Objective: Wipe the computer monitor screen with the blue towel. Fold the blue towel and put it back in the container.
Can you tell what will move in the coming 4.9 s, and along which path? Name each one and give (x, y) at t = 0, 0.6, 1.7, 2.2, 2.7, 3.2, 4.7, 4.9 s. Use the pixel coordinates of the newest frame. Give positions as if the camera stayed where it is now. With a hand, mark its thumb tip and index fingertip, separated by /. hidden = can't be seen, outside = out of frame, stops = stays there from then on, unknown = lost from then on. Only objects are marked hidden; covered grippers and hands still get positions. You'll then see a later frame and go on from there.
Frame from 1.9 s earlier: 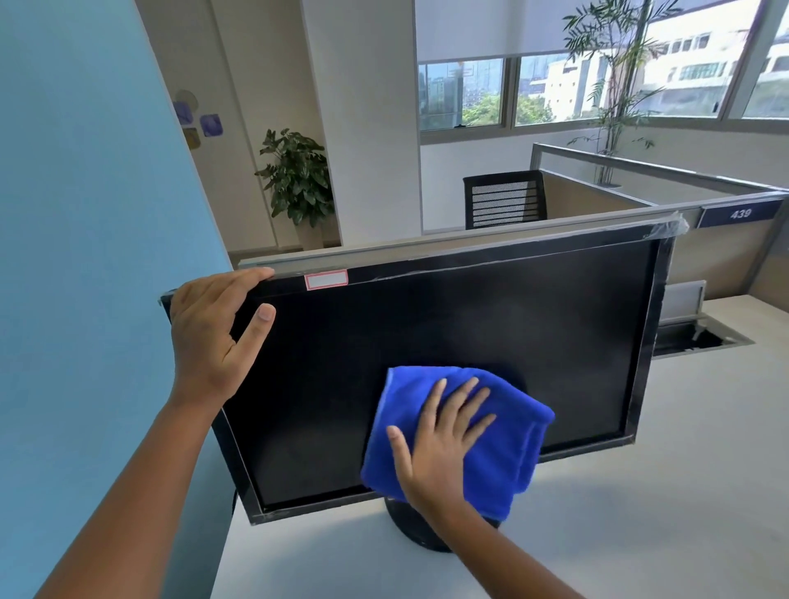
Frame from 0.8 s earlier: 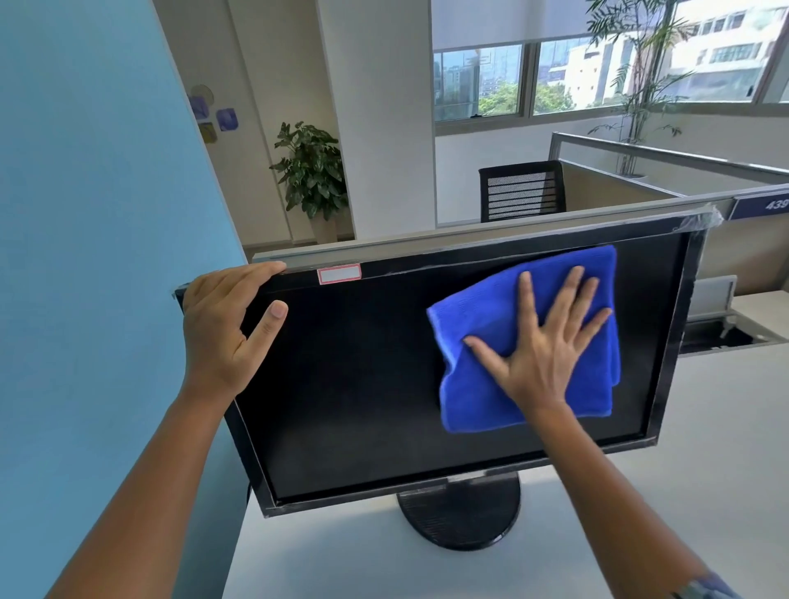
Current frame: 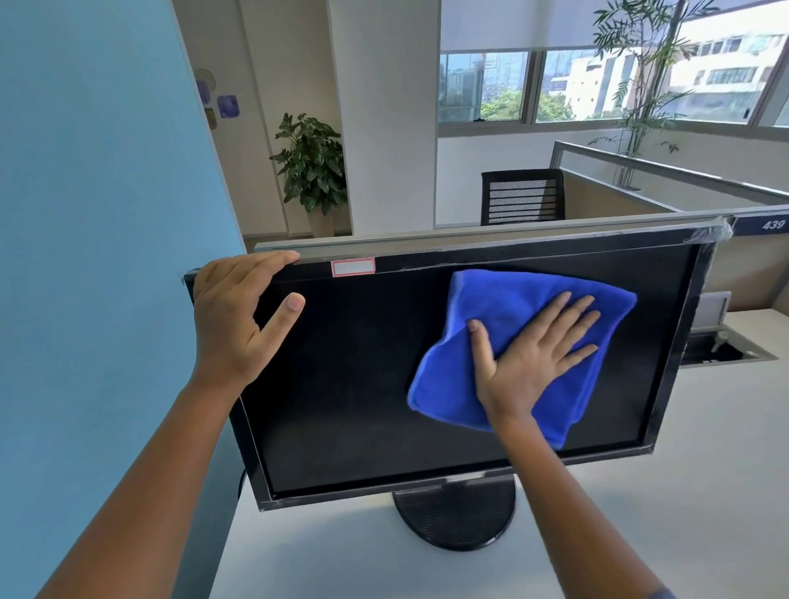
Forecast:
blue towel: (518, 356) (327, 432) (653, 442) (676, 542) outside outside outside outside
left hand: (297, 279)/(295, 256) (296, 282)/(293, 256) (303, 287)/(299, 257) (505, 410)/(487, 364) (609, 579)/(555, 529) outside/(551, 555) outside/(604, 576) (644, 577)/(636, 538)
right hand: (465, 317)/(553, 296) (279, 443)/(288, 382) (707, 423)/(683, 402) unknown

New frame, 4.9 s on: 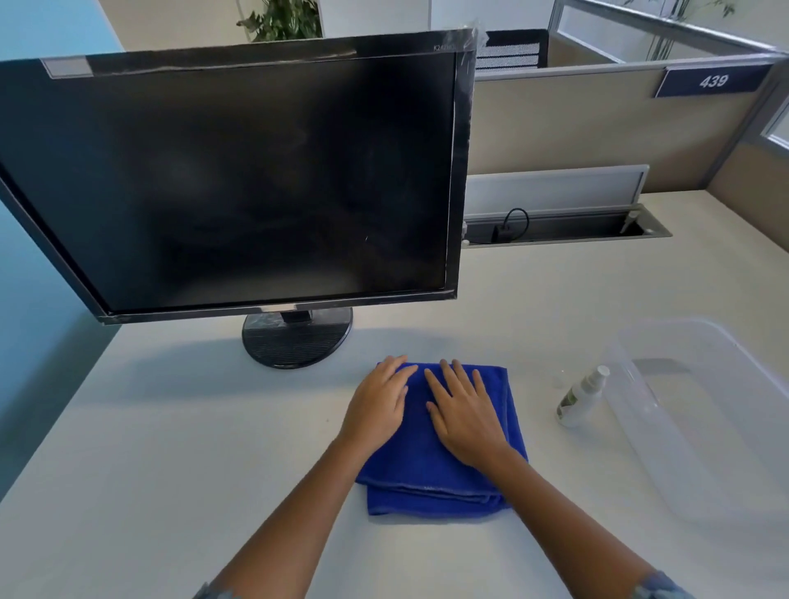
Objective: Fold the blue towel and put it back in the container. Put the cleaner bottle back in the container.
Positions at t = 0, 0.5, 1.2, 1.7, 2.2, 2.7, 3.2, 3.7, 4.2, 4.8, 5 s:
blue towel: (438, 441) (438, 445) (442, 466) (441, 471) (441, 472) (472, 500) (742, 447) (734, 433) (734, 450) (762, 444) (762, 444)
left hand: (403, 382)/(412, 358) (391, 372)/(410, 345) (407, 495)/(410, 472) (433, 442)/(430, 416) (430, 458)/(419, 424) (455, 481)/(441, 453) (673, 487)/(673, 417) (728, 505)/(724, 435) (689, 528)/(722, 463) (474, 414)/(470, 393) (463, 419)/(454, 402)
right hand: (429, 399)/(429, 365) (470, 389)/(455, 354) (494, 495)/(480, 471) (438, 461)/(438, 430) (455, 465)/(457, 420) (515, 496)/(514, 473) outside outside (753, 409)/(769, 376) (569, 317)/(563, 304) (519, 357)/(513, 347)

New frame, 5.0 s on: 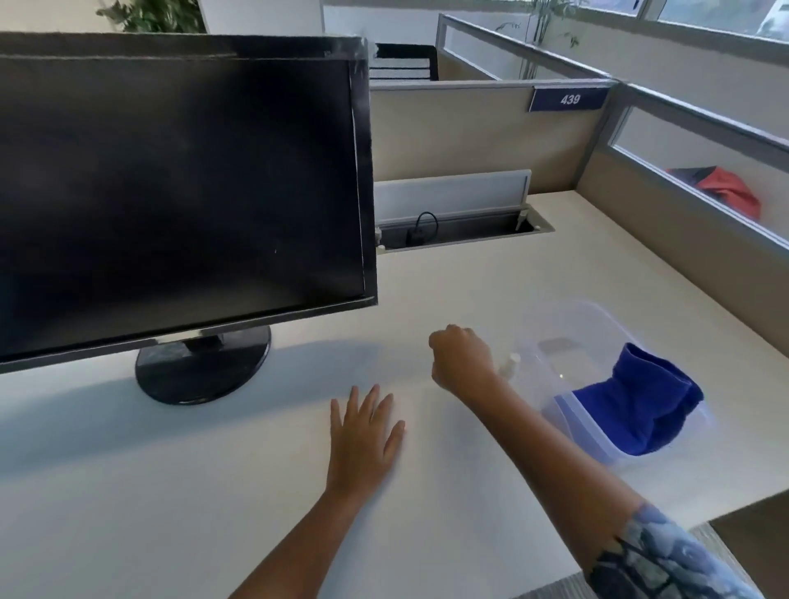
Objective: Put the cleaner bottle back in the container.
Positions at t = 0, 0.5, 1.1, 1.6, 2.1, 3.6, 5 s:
small white spray bottle: (507, 369) (507, 369) (507, 369) (507, 369) (501, 382) (496, 384) (563, 343)
small clear bottle cap: hidden hidden (503, 316) (517, 355) (519, 355) (509, 358) (580, 321)
right hand: (443, 355)/(438, 346) (456, 362)/(455, 351) (493, 323)/(497, 310) (518, 356)/(519, 351) (509, 364)/(513, 336) (499, 370)/(503, 350) (567, 322)/(587, 303)

